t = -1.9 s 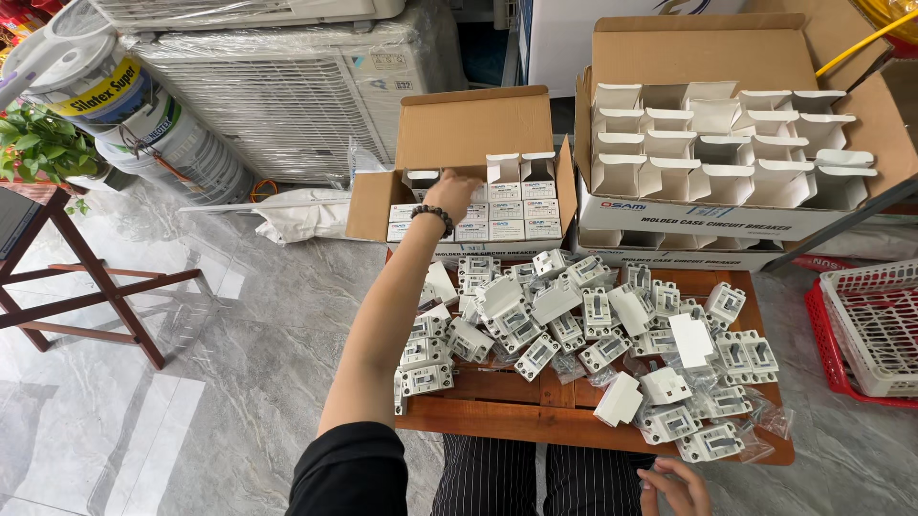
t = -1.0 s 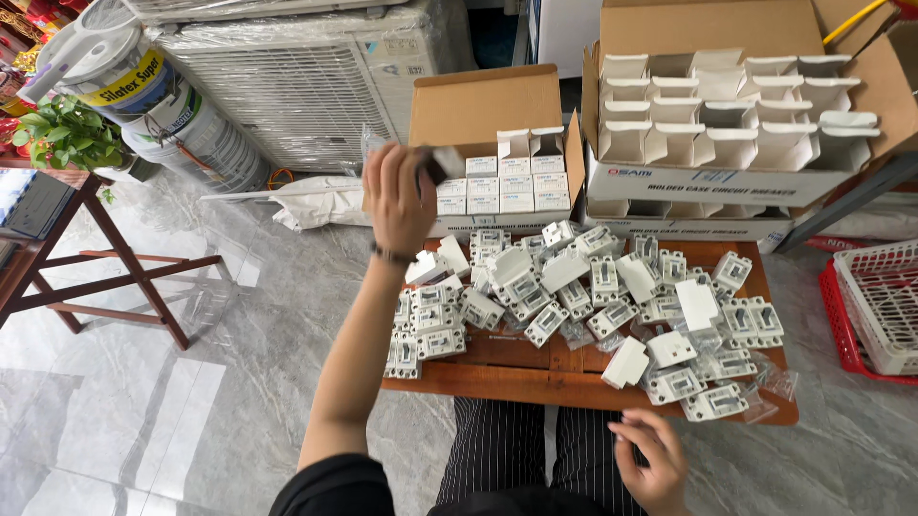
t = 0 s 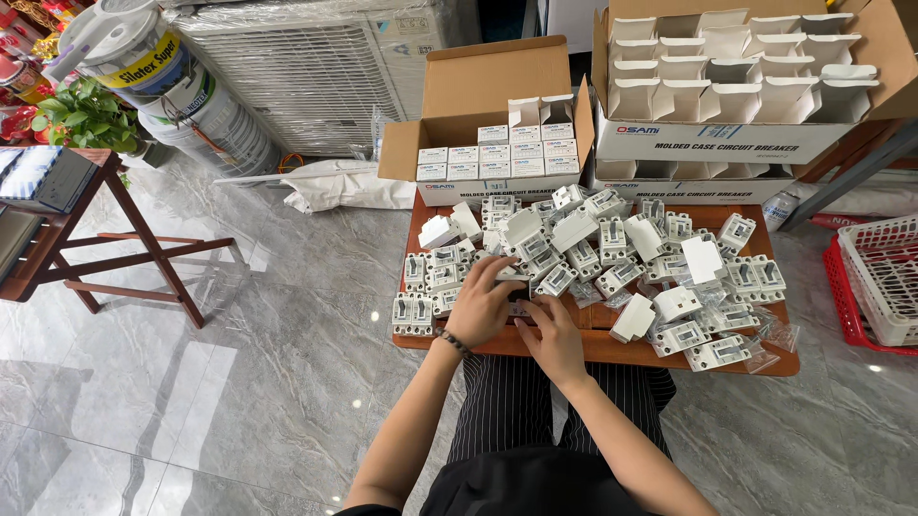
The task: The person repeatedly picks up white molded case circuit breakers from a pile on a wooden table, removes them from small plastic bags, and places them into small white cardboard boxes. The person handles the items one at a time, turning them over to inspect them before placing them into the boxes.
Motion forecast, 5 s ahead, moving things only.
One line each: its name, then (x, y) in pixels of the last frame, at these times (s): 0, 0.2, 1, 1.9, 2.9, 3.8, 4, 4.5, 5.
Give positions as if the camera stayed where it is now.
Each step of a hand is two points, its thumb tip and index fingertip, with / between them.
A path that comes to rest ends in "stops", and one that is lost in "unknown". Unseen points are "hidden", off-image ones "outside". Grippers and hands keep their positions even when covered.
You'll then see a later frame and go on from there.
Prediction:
white circuit breaker: (446, 301) (446, 301) (446, 301) (573, 321) (597, 330) (575, 328) (576, 326) (577, 332) (572, 320)
left hand: (503, 294)/(519, 285) (459, 290)/(475, 282) (454, 316)/(446, 291) (584, 331)/(558, 320) (615, 364)/(611, 338) (570, 347)/(558, 305) (578, 345)/(569, 304) (567, 320)/(585, 304) (553, 336)/(544, 286)
right hand: (519, 317)/(521, 302) (518, 322)/(515, 303) (538, 338)/(530, 324) (600, 316)/(570, 307) (599, 333)/(599, 300) (574, 366)/(584, 286) (570, 348)/(581, 308) (562, 343)/(578, 309) (570, 348)/(589, 301)

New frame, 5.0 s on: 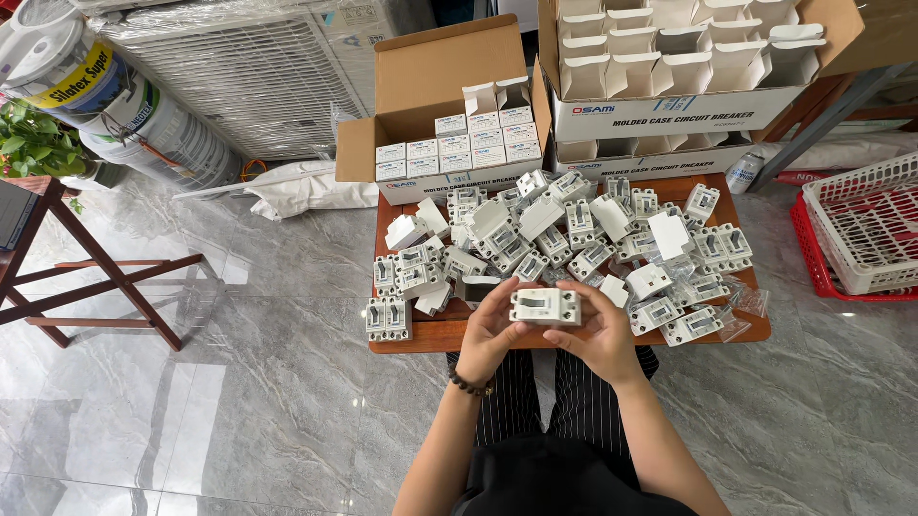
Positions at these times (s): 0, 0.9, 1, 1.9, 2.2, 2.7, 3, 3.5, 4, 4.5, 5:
white circuit breaker: (545, 307) (546, 311) (545, 312) (552, 320) (547, 316) (542, 313) (541, 313) (542, 313) (539, 314) (472, 290) (466, 292)
left hand: (529, 324)/(516, 275) (531, 328)/(518, 289) (534, 331)/(516, 289) (520, 329)/(522, 311) (519, 329)/(511, 299) (524, 335)/(493, 283) (515, 326)/(488, 280) (512, 328)/(472, 278) (505, 326)/(504, 290) (451, 284)/(447, 276) (437, 283)/(437, 284)
right hand: (545, 335)/(560, 285) (564, 327)/(569, 283) (562, 327)/(568, 283) (582, 317)/(585, 316) (581, 347)/(578, 318) (562, 327)/(576, 283) (555, 333)/(569, 294) (559, 333)/(572, 296) (560, 324)/(563, 294) (514, 292)/(533, 302) (492, 295)/(493, 285)

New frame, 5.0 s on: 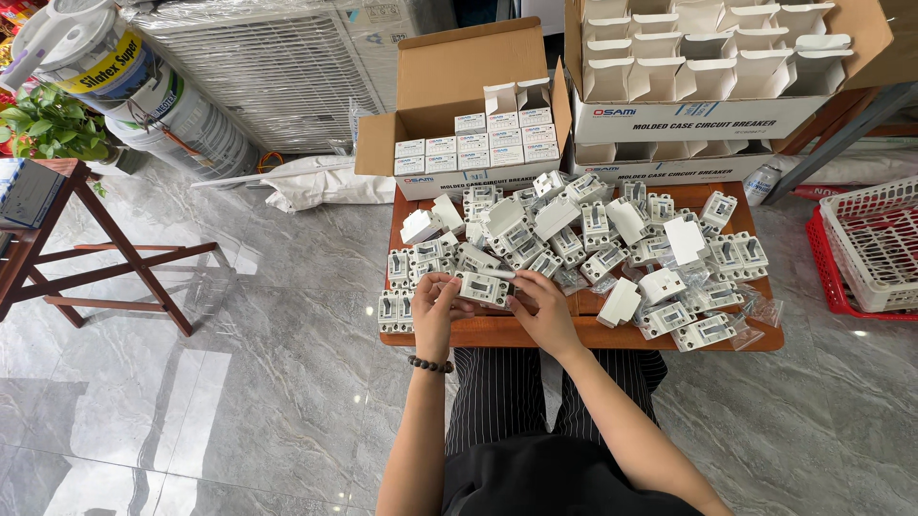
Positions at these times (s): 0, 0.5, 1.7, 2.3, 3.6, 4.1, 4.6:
small white cardboard box: (496, 278) (505, 291) stops
white circuit breaker: (482, 290) (495, 283) (507, 298) (507, 298) hidden hidden hidden
small clear plastic bag of screws: hidden hidden hidden hidden (536, 296) (546, 304) (555, 310)
left hand: (454, 279)/(454, 280) (479, 273)/(469, 275) (500, 305)/(492, 292) (495, 307)/(498, 299) (511, 279)/(513, 287) (526, 290)/(528, 301) (550, 303)/(551, 303)
right hand: (507, 294)/(509, 283) (518, 304)/(517, 272) (560, 286)/(572, 273) (565, 283)/(565, 279) (568, 316)/(563, 307) (563, 314)/(561, 313) (571, 321)/(572, 316)

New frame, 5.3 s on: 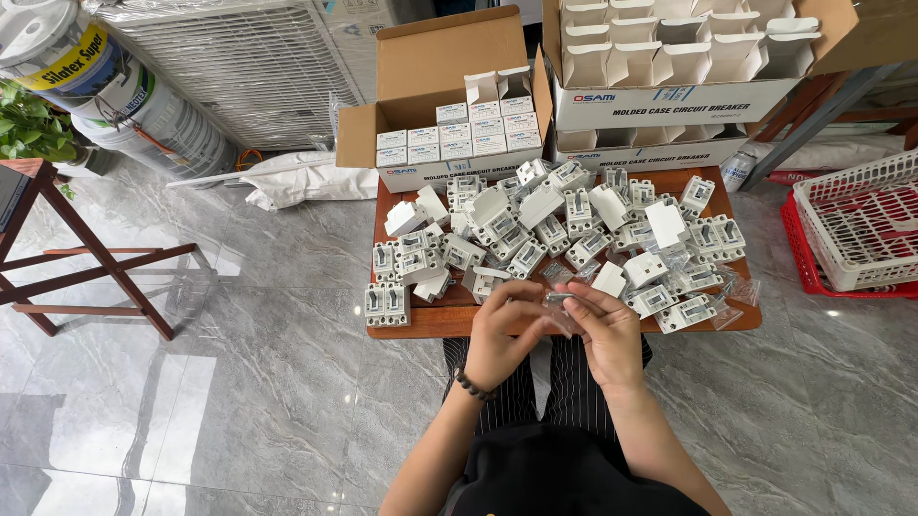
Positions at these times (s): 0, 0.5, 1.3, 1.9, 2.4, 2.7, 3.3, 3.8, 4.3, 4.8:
small clear plastic bag of screws: (561, 310) (498, 285) (493, 295) hidden hidden hidden hidden hidden hidden hidden
left hand: (552, 318)/(551, 311) (495, 283)/(491, 271) (497, 290)/(494, 293) (513, 302)/(502, 288) (465, 296)/(453, 274) (470, 286)/(463, 277) (480, 283)/(482, 284) (484, 300)/(491, 276) (483, 296)/(495, 283) (483, 295)/(489, 289)
right hand: (568, 300)/(569, 283) (541, 296)/(540, 279) (510, 299)/(512, 278) (512, 300)/(514, 277) (507, 299)/(515, 275) (514, 280)/(509, 272) (503, 282)/(514, 252) (510, 293)/(503, 280) (509, 295)/(502, 290) (511, 296)/(504, 293)

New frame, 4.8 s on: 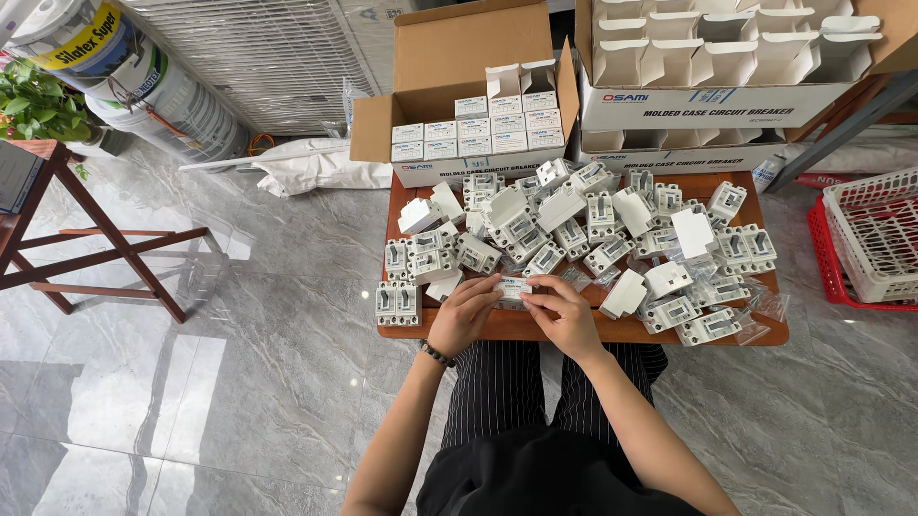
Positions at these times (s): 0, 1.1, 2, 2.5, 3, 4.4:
small white cardboard box: (514, 291) (427, 84) (437, 108) stops
small white cardboard box: (503, 82) (503, 82) (503, 82) (492, 80) (504, 279) (492, 280)
left hand: (495, 299)/(502, 293) (418, 99)/(423, 64) (483, 95)/(505, 88) (469, 94)/(451, 74) (482, 276)/(496, 261) (484, 296)/(485, 276)
right hand: (524, 300)/(518, 297) (567, 367)/(560, 356) (560, 355)/(550, 350) (557, 358)/(547, 351) (530, 340)/(524, 323) (600, 308)/(603, 290)

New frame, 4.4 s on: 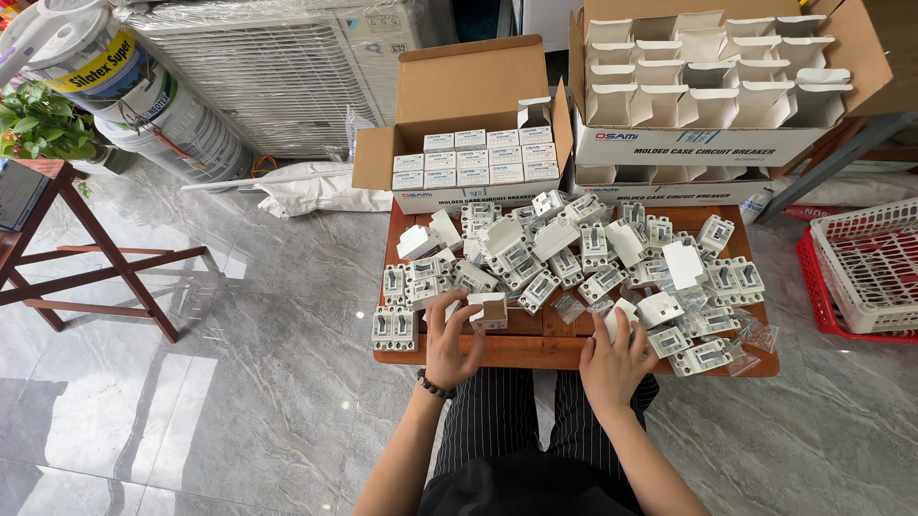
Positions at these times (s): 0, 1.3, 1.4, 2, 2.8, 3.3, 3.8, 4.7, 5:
white circuit breaker: (620, 320) (568, 327) (568, 330) (557, 333) (548, 341) (556, 342) (550, 344) (565, 356) (561, 359)
left hand: (479, 327)/(481, 307) (557, 349)/(559, 321) (550, 347)/(554, 319) (552, 366)/(533, 318) (503, 330)/(515, 317) (507, 338)/(523, 316) (516, 338)/(531, 314) (580, 384)/(575, 357) (571, 373)/(563, 364)
right hand: (594, 339)/(597, 321) (551, 354)/(612, 300) (551, 356)/(612, 300) (562, 369)/(574, 315) (568, 365)/(578, 323) (577, 361)/(587, 319) (565, 364)/(577, 325) (586, 336)/(572, 297) (580, 339)/(568, 303)

